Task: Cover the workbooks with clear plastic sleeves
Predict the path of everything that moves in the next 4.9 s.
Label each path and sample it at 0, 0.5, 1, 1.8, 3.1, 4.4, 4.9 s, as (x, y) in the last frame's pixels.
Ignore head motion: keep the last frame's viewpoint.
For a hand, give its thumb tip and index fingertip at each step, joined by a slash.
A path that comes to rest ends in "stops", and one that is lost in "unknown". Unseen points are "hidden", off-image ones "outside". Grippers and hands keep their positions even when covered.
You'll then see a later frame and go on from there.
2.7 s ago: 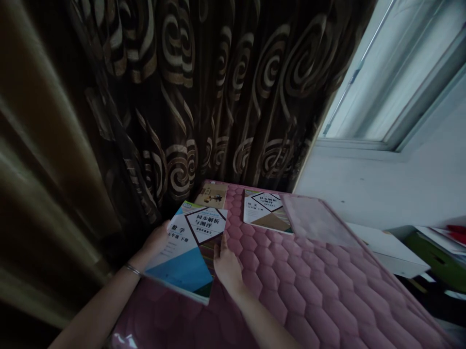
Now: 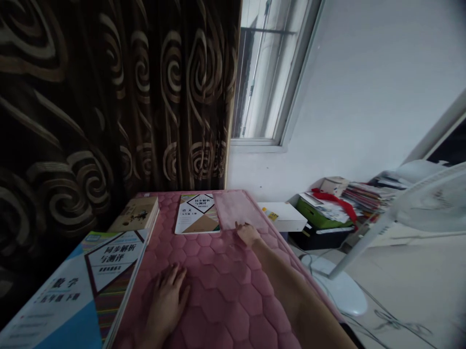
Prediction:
clear plastic book sleeve: (232, 234) (231, 253) (218, 320) (203, 335) (221, 318) (186, 314) (186, 314)
brown and white Chinese workbook: (197, 213) (197, 213) (197, 213) (197, 213) (197, 213) (213, 217) (252, 293)
left hand: (185, 286)/(187, 271) (181, 282)/(184, 272) (213, 311)/(221, 309) (187, 302)/(184, 307) (221, 330)/(223, 297) (220, 334)/(220, 296) (216, 333)/(216, 305)

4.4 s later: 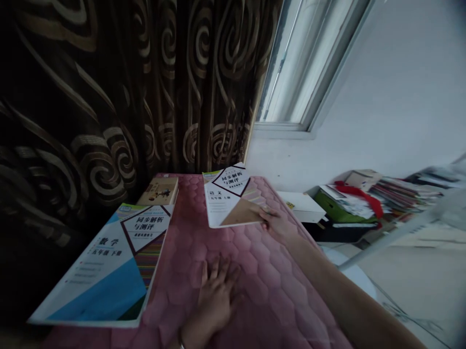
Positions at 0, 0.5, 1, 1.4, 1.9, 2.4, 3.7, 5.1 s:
clear plastic book sleeve: (244, 271) (244, 271) (244, 271) (244, 271) (244, 271) (244, 271) (244, 271) (232, 245)
brown and white Chinese workbook: (233, 198) (271, 270) (274, 274) (271, 272) (273, 274) (270, 276) (274, 276) (242, 322)
left hand: (241, 296)/(240, 267) (236, 295)/(236, 274) (235, 297)/(238, 268) (241, 315)/(240, 273) (241, 324)/(242, 276) (240, 325)/(241, 275) (240, 316)/(240, 277) (225, 282)/(230, 261)
right hand: (258, 210)/(254, 212) (309, 301)/(300, 300) unknown

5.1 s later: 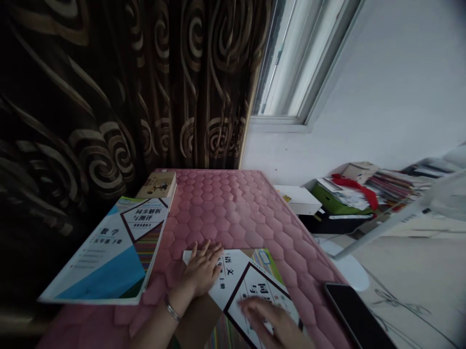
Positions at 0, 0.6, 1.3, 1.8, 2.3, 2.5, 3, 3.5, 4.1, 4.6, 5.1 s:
clear plastic book sleeve: (226, 233) (223, 230) (223, 230) (223, 230) (223, 230) (223, 230) (223, 230) (223, 214) (224, 217) (223, 217) (220, 210)
brown and white Chinese workbook: (234, 302) (235, 304) (235, 304) (235, 304) (233, 302) (232, 305) (234, 309) (231, 280) (234, 279) (232, 279) (231, 272)
left hand: (220, 267)/(225, 249) (214, 268)/(218, 249) (212, 267)/(217, 248) (213, 267)/(217, 248) (197, 303)/(204, 301) (190, 320)/(192, 331) (191, 279)/(188, 282) (187, 231)/(186, 229) (193, 221)/(192, 222) (191, 226)/(192, 219) (196, 221)/(195, 215)
right hand: (246, 299)/(237, 297) (247, 271)/(243, 252) outside/(221, 318) outside/(222, 330) (238, 332)/(236, 344) (239, 328)/(236, 334) (240, 275)/(238, 283) (201, 240)/(202, 229) (199, 244)/(203, 236) (197, 248)/(201, 233) (199, 242)/(200, 226)

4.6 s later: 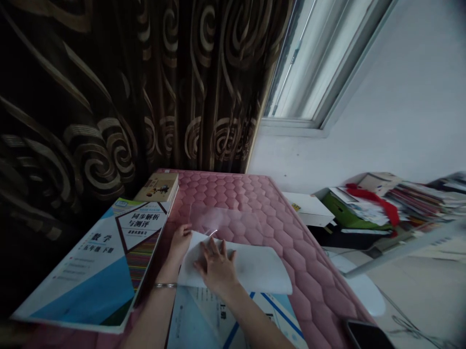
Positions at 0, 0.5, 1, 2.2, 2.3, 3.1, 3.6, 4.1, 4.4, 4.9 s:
clear plastic book sleeve: (226, 227) (223, 219) (223, 216) (223, 213) (221, 217) (220, 224) (217, 222) (220, 216) (224, 211) (225, 211)
brown and white Chinese workbook: (233, 301) (232, 292) (232, 291) (231, 289) (231, 289) (230, 294) (230, 293) (230, 289) stops
left hand: (191, 234)/(192, 226) (196, 230)/(196, 223) (196, 227)/(194, 230) (192, 225)/(192, 227) (192, 225)/(192, 226) (187, 240)/(187, 238) (185, 239)/(186, 237) (186, 228)/(187, 226) stops
right hand: (195, 261)/(201, 243) (197, 254)/(200, 236) (198, 253)/(200, 235) (267, 228)/(275, 227) (274, 232)/(277, 240) (264, 246)/(266, 253) (260, 238)/(260, 244) (263, 232)/(268, 238) (270, 234)/(277, 243) unknown

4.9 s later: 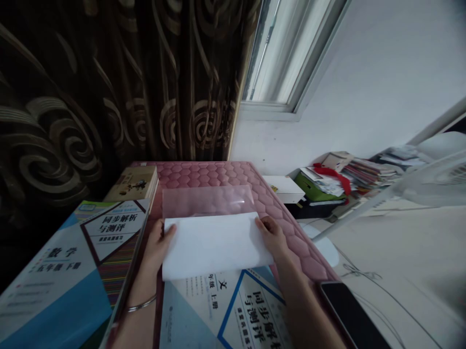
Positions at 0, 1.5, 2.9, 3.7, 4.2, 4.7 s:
clear plastic book sleeve: (208, 203) (209, 223) (220, 219) (218, 219) (215, 224) (219, 217)
brown and white Chinese workbook: (219, 278) (224, 285) (220, 286) (221, 287) (220, 290) (227, 285)
left hand: (175, 224)/(172, 224) (192, 243)/(198, 237) (242, 233)/(243, 218) (245, 233)/(244, 216) (240, 237)/(240, 221) (193, 231)/(194, 222)

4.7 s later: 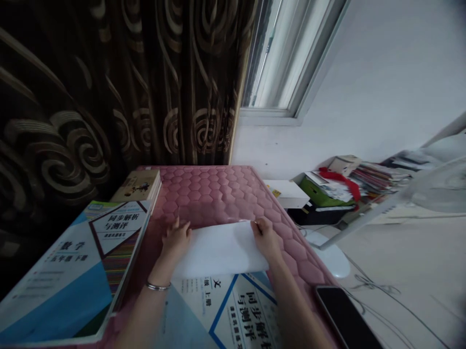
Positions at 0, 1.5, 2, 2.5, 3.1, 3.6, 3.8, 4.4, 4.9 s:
clear plastic book sleeve: (216, 218) (207, 231) (204, 228) (206, 226) (208, 224) (200, 219) stops
brown and white Chinese workbook: (221, 284) (217, 294) (216, 292) (215, 294) (217, 292) (215, 285) stops
left hand: (190, 231)/(192, 224) (164, 242)/(170, 235) (168, 242)/(169, 233) unknown
right hand: (252, 222)/(251, 227) (177, 267)/(177, 250) (174, 270)/(175, 252) (174, 275)/(174, 254) (179, 265)/(179, 247) (203, 242)/(202, 233) (225, 236)/(226, 229) (243, 233)/(245, 236) (240, 231)/(243, 237)

